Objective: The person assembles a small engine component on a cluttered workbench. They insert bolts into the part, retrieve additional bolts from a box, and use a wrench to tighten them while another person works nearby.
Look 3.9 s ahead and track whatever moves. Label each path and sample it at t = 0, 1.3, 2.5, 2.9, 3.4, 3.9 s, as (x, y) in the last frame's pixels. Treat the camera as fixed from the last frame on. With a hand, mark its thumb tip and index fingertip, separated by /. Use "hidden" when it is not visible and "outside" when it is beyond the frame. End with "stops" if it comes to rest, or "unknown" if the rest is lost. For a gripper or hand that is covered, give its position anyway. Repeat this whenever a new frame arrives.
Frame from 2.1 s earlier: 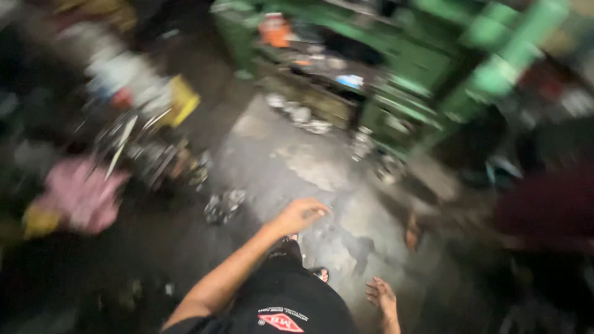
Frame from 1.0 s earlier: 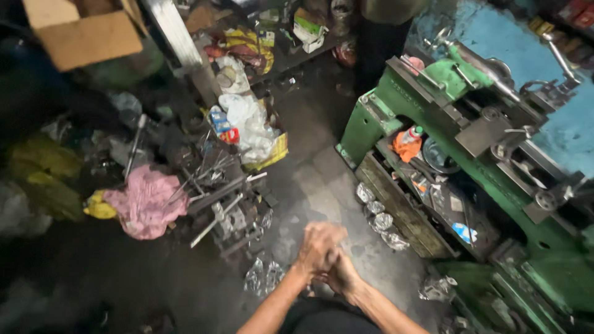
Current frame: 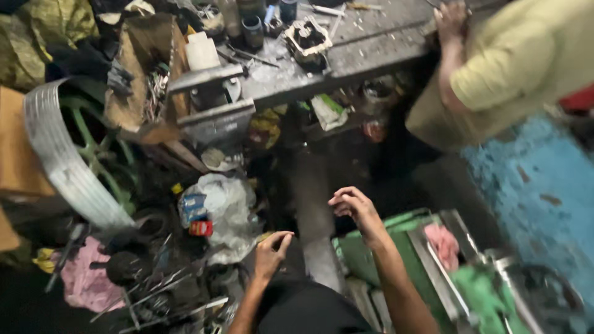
thin steel engine valve: hidden (359, 17) (359, 17) (355, 19) (359, 24) outside
left hand: (288, 235)/(288, 232) (295, 48)/(277, 53) (296, 50)/(295, 49) (293, 28)/(295, 24) (300, 17)/(303, 10) (316, 11)/(315, 2)
right hand: (346, 197)/(338, 195) (329, 38)/(326, 40) (359, 21)/(371, 4) (356, 13)/(355, 13) (361, 18)/(362, 11) outside

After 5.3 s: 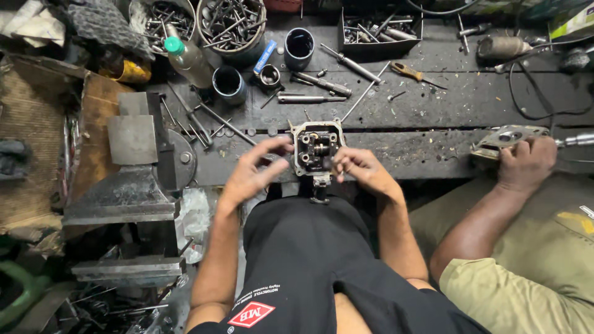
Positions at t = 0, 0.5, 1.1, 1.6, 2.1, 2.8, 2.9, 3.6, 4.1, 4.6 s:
metal engine cylinder head: (317, 149) (317, 149) (317, 149) (326, 149) (329, 151) (272, 139) (266, 141) (277, 145) (334, 144) (339, 149)
thin steel engine valve: (396, 96) (401, 96) (401, 109) (398, 137) (394, 140) (405, 125) (399, 126) (383, 134) (407, 144) (400, 144)
left hand: (285, 166)/(288, 145) (275, 161)/(276, 157) (256, 116)/(252, 112) (331, 173)/(330, 115) (332, 173)/(341, 122) (273, 146)/(295, 106) (265, 145)/(287, 106) (261, 154)/(277, 115) (328, 155)/(323, 110) (341, 173)/(355, 119)
right hand: (338, 162)/(334, 169) (386, 100)/(395, 95) (408, 118)/(412, 121) (402, 144)/(405, 146) (399, 146)/(403, 149) (401, 135)/(412, 122) (396, 136)/(406, 121) (377, 142)/(379, 136) (400, 150)/(402, 143) (395, 152)/(396, 145)

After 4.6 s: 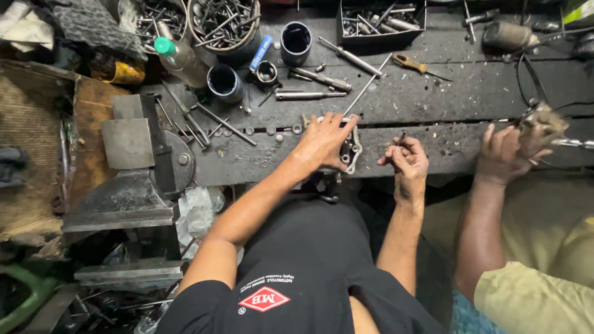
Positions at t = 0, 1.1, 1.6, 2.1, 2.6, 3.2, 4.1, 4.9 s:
thin steel engine valve: (401, 139) (311, 149) (314, 149) (329, 147) (354, 166) (321, 162) (308, 155) (309, 144)
left hand: (340, 171)/(353, 115) (260, 163)/(266, 154) (280, 171)/(283, 148) (298, 139)/(296, 115) (289, 118)/(290, 100) (312, 167)/(310, 153) (295, 158)/(299, 147) (303, 150)/(305, 138)
right hand: (396, 149)/(397, 141) (321, 148)/(315, 142) (319, 145)/(319, 140) (338, 146)/(341, 145) (356, 171)/(360, 168) (331, 164)/(329, 160) (320, 160)/(318, 143) (325, 150)/(321, 142)

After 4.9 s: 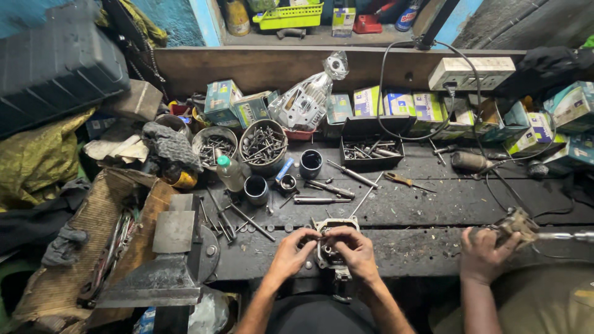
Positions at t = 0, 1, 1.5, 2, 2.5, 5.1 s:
thin steel engine valve: (321, 238) (320, 234) (317, 240) (325, 243) (321, 245) (272, 224)
left hand: (316, 242)/(318, 233) (307, 235)/(308, 229) (300, 237)/(303, 230) (314, 245)/(321, 236) (315, 249)/(322, 242) (261, 225)/(261, 219)
right hand: (335, 243)/(331, 235) (334, 238)/(336, 235) (328, 244)/(325, 243) (331, 245)/(328, 240) (325, 252)/(326, 247) unknown

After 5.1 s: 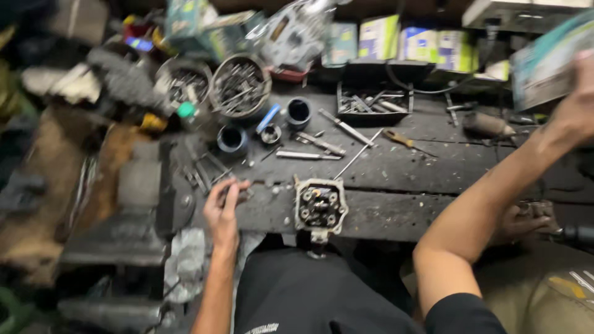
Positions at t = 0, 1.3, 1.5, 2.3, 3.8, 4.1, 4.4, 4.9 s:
thin steel engine valve: (245, 186) (206, 209) (204, 212) (212, 210) (195, 216) (202, 213) (220, 207) (221, 205)
small teal cardboard parts box: hidden (220, 219) (215, 220) (235, 213) stops
small metal valve guide sleeve: hidden hidden hidden hidden (235, 217) (251, 219) (252, 221) (252, 215)
left hand: (232, 187)/(234, 178) (209, 214)/(205, 200) (213, 215)/(202, 201) (228, 215)/(212, 200) (197, 231)/(205, 230) (206, 233)/(212, 232) (236, 226)/(234, 215) (244, 225)/(239, 217)

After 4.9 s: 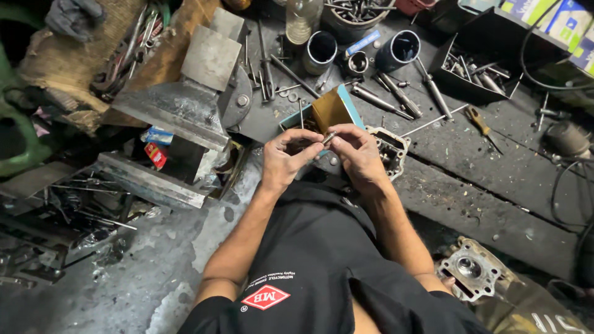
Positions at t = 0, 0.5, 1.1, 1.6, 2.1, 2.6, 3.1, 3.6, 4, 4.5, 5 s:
thin steel engine valve: (302, 116) (286, 138) (274, 125) (312, 140) (320, 147) (316, 151) (316, 152) (320, 154) (320, 162) (318, 155) (301, 162)
small metal valve guide sleeve: (329, 138) (313, 124) hidden hidden hidden hidden hidden hidden hidden hidden hidden
small metal valve guide sleeve: hidden hidden hidden (341, 120) (350, 135) (345, 140) (348, 141) (349, 142) (335, 156) (325, 154) (298, 157)
left hand: (318, 146)/(315, 136) (273, 133)/(271, 126) (287, 145)/(288, 135) (286, 160)/(292, 159) (290, 161)/(295, 163) (287, 161)/(290, 166) (291, 156)/(292, 165) (295, 161)/(296, 169) (311, 165)/(311, 162) (316, 161)/(317, 152) (299, 164)/(296, 158)
right hand: (334, 142)/(332, 132) (318, 131)/(317, 120) (298, 139)/(298, 136) (341, 125)/(340, 115) (348, 139)/(349, 129) (343, 145)/(343, 133) (351, 142)/(354, 122) (350, 146)/(350, 137) (328, 160)/(327, 153) (320, 163)/(329, 148) (320, 185)/(310, 182)

